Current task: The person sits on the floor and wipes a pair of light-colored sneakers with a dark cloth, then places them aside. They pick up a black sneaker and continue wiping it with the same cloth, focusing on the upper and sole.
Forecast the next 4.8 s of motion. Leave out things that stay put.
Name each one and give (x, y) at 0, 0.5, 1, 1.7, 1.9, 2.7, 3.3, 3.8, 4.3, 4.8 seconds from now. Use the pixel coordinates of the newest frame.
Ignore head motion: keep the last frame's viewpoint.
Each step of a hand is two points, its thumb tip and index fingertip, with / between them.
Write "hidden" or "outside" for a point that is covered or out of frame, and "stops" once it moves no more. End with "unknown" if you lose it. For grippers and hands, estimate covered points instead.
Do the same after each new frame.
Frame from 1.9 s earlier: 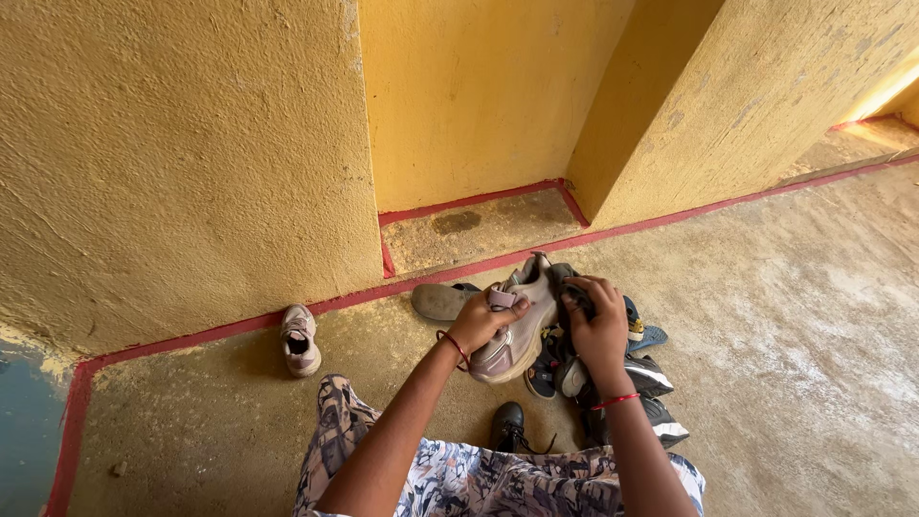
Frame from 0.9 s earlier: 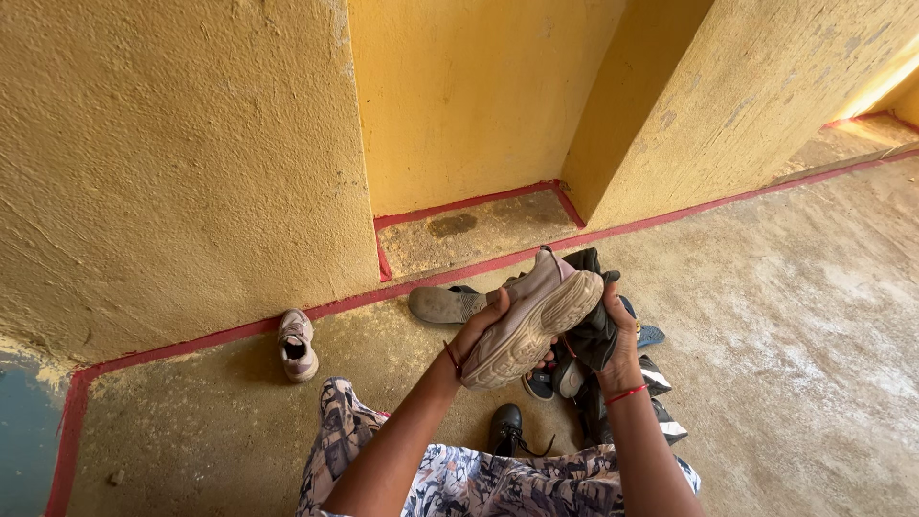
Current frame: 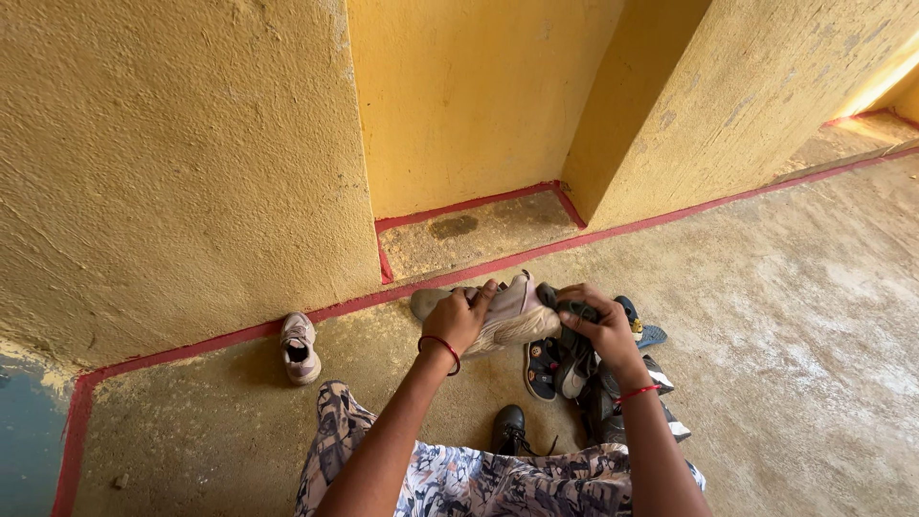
pale pink sneaker: (507, 316) (491, 313) (489, 316) (510, 329) (513, 332) (484, 303) (481, 313) (482, 315) (478, 320) (489, 328)
dark cloth: (573, 309) (552, 308) (523, 320) (575, 318) (570, 317) (535, 340) (527, 329) (520, 331) (506, 314) (515, 296)
left hand: (494, 285)/(471, 306) (494, 288)/(456, 302) (494, 285)/(455, 304) (497, 286)/(473, 326) (492, 286)/(507, 329) (452, 266)/(500, 281) (465, 262)/(458, 301) (486, 278)/(474, 276) (484, 276)/(462, 266) (491, 283)/(471, 266)
right hand: (560, 317)/(558, 304) (554, 332)/(544, 312) (539, 352)/(516, 339) (579, 303)/(576, 285) (581, 298)/(576, 278) (529, 320)/(520, 300) (520, 312)/(516, 293) (513, 326)/(512, 295) (507, 328)/(492, 301) (515, 316)/(510, 291)

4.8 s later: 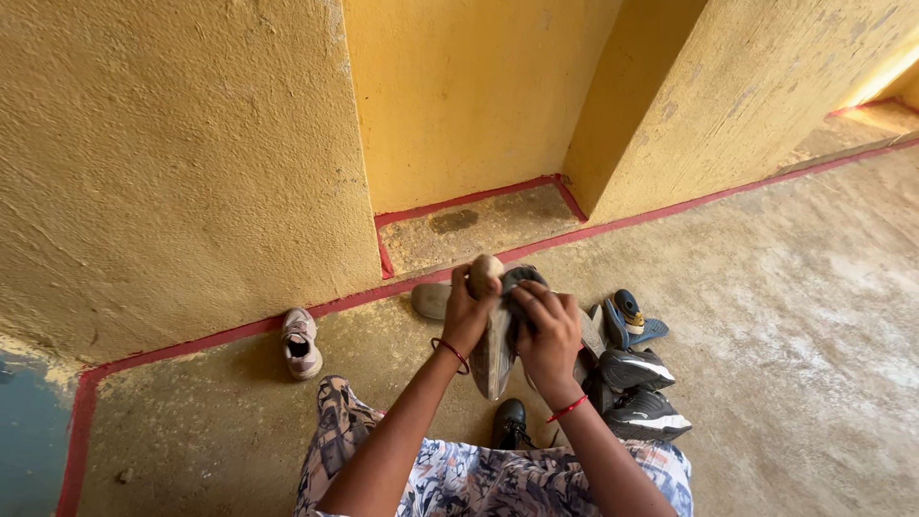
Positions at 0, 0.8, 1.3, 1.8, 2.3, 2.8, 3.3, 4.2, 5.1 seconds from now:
pale pink sneaker: (495, 327) (484, 311) (495, 317) (465, 300) (443, 280) (449, 284) (480, 289) (453, 275) (475, 284)
dark cloth: (521, 296) (528, 309) (516, 298) (484, 324) (482, 326) (480, 329) (499, 310) (519, 337) (499, 320)
left hand: (498, 282)/(478, 264) (523, 303)/(482, 262) (492, 265)/(468, 262) (433, 255)/(447, 277) (381, 248)/(419, 253) (403, 244)/(409, 244) (447, 258)/(450, 254) (387, 249)/(436, 239) (448, 251)/(478, 252)
right hand: (522, 316)/(516, 291) (520, 306)/(520, 282) (523, 318)/(508, 288) (500, 346)/(479, 321) (497, 350)/(474, 334) (490, 353)/(472, 332) (505, 326)/(494, 297) (516, 315)/(512, 299) (500, 346)/(487, 312)

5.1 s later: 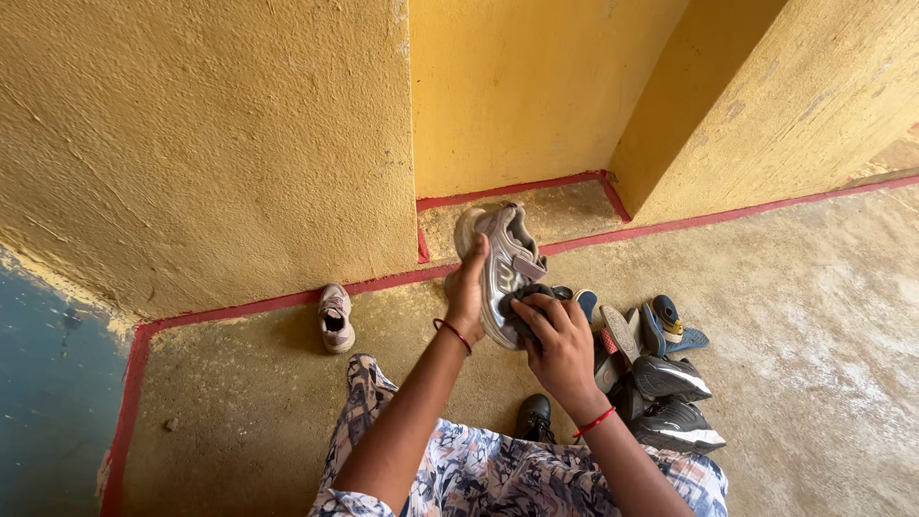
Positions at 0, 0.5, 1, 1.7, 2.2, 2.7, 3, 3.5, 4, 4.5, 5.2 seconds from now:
pale pink sneaker: (503, 273) (490, 264) (508, 269) (513, 274) (520, 282) (521, 281) (512, 280) (514, 314) (537, 311) (534, 314) (539, 350)
dark cloth: (526, 310) (553, 316) (530, 326) (549, 312) (561, 295) (564, 329) (575, 316) (567, 333) (557, 336) (553, 336) (575, 341)
left hand: (478, 238)/(508, 241) (456, 229)/(477, 225) (487, 245)/(503, 258) (493, 245)/(507, 261) (495, 250)/(514, 271) (497, 250)/(508, 244) (489, 246)/(510, 248) (517, 286)/(528, 292) (532, 315)/(538, 305) (524, 321)/(528, 316) (559, 322)/(551, 309)
right hand: (524, 336)/(514, 302) (544, 314)/(545, 297) (519, 331)/(526, 315) (536, 327)/(547, 308) (551, 306)/(556, 283) (564, 297)/(563, 287) (558, 314)/(561, 297) (558, 348)/(559, 313) (552, 345)/(555, 326) (547, 340)/(551, 324) (567, 343)/(567, 321)

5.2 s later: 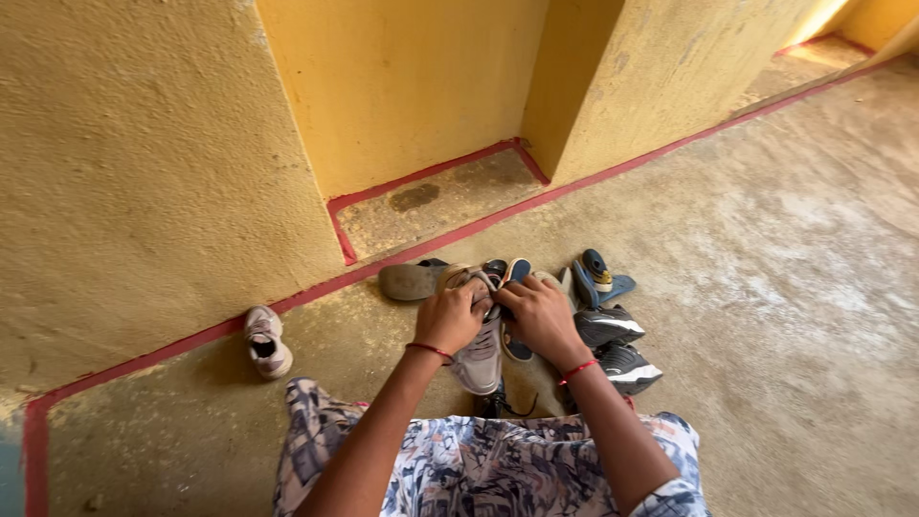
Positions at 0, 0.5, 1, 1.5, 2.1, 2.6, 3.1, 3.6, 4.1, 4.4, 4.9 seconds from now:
pale pink sneaker: (478, 332) (480, 332) (470, 321) (479, 325) (468, 320) (484, 320) (479, 333) (434, 289) (396, 275) (397, 279) (385, 269)
dark cloth: (510, 316) (517, 299) (483, 286) (502, 278) (478, 285) (489, 277) (484, 273) (484, 287) (466, 324) (455, 322) (445, 314)
left hand: (492, 301)/(483, 289) (481, 292)/(474, 302) (458, 272)/(462, 294) (466, 263)/(460, 292) (458, 264)/(462, 286) (471, 266)/(471, 296) (469, 264)/(468, 277) (383, 247)/(396, 257) (327, 260)/(352, 262) (349, 264)/(359, 276) (335, 262)/(345, 266)
right hand: (504, 319)/(499, 298) (512, 302)/(509, 281) (488, 318)/(478, 300) (501, 295)/(495, 279) (480, 309)/(469, 294) (488, 290)/(484, 272) (483, 282)/(480, 266) (471, 268)/(472, 263) (427, 273)/(440, 284) (418, 273)/(427, 287) (409, 270)/(414, 273)

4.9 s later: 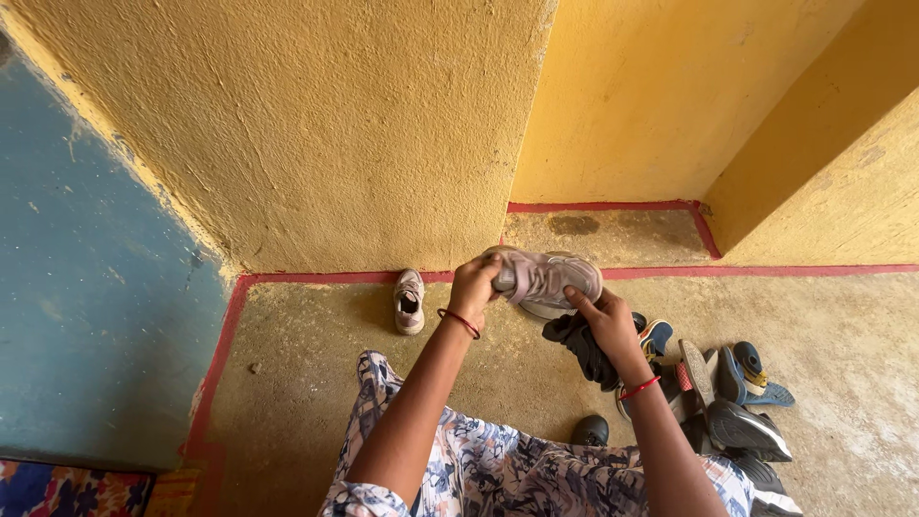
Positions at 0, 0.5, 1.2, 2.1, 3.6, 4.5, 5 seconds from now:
pale pink sneaker: (544, 281) (539, 285) (555, 302) (463, 275) (444, 280) (440, 287) (436, 300)
dark cloth: (587, 345) (586, 344) (616, 354) (609, 312) (564, 315) (618, 305) (681, 316)
left hand: (501, 258)/(507, 265) (496, 260)/(501, 270) (489, 327)/(502, 295) (465, 287)/(447, 282) (444, 305)/(446, 310) (456, 326)/(443, 304) (497, 336)/(458, 323)
right hand: (570, 291)/(569, 294) (567, 285)/(565, 306) (598, 295)/(589, 311) (643, 278)/(606, 282) (568, 300)/(565, 295) (636, 290)/(624, 291) (705, 310)/(686, 299)

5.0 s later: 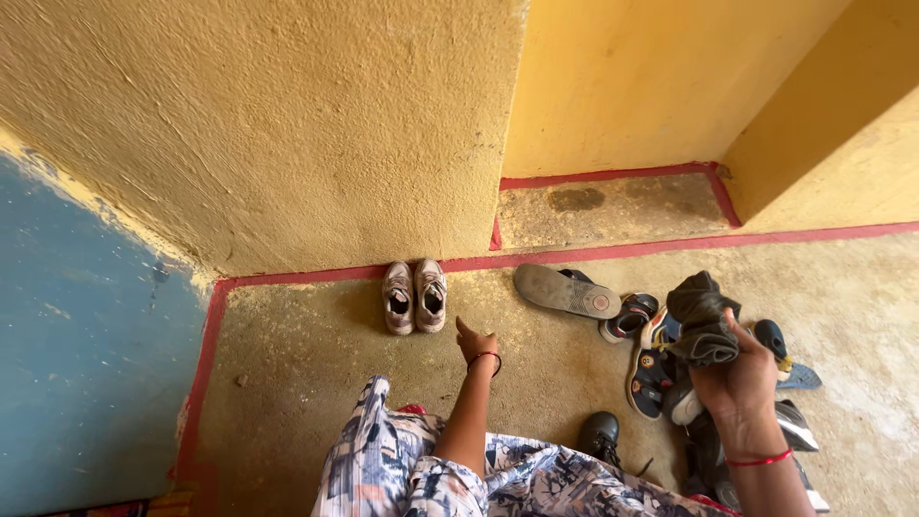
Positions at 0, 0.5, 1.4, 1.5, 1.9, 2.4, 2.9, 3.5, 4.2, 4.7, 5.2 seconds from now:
pale pink sneaker: (429, 294) (433, 286) (443, 279) (442, 278) (418, 288) stops
dark cloth: (702, 320) (668, 332) (601, 294) (600, 295) (649, 299) (748, 335) (885, 409) outside outside outside outside
black sneaker with white sole: (782, 469) (782, 469) (782, 469) (782, 469) (782, 469) (782, 469) (782, 469) (782, 469) (782, 469) (739, 462) (802, 410)
left hand: (497, 332)/(455, 318) (447, 310)/(441, 299) (445, 297)/(446, 303) (444, 300)/(446, 305) (461, 300)/(451, 290) (508, 317)/(493, 293) (602, 334)/(594, 305) (673, 381)/(668, 335) (703, 476)/(698, 427) (713, 469)/(726, 439) (726, 403)/(763, 378)
right hand: (731, 314)/(708, 300) (691, 315)/(669, 301) (619, 288)/(613, 277) (618, 289)/(612, 278) (673, 289)/(664, 285) (784, 327)/(772, 318) outside/(914, 399) outside outside outside outside

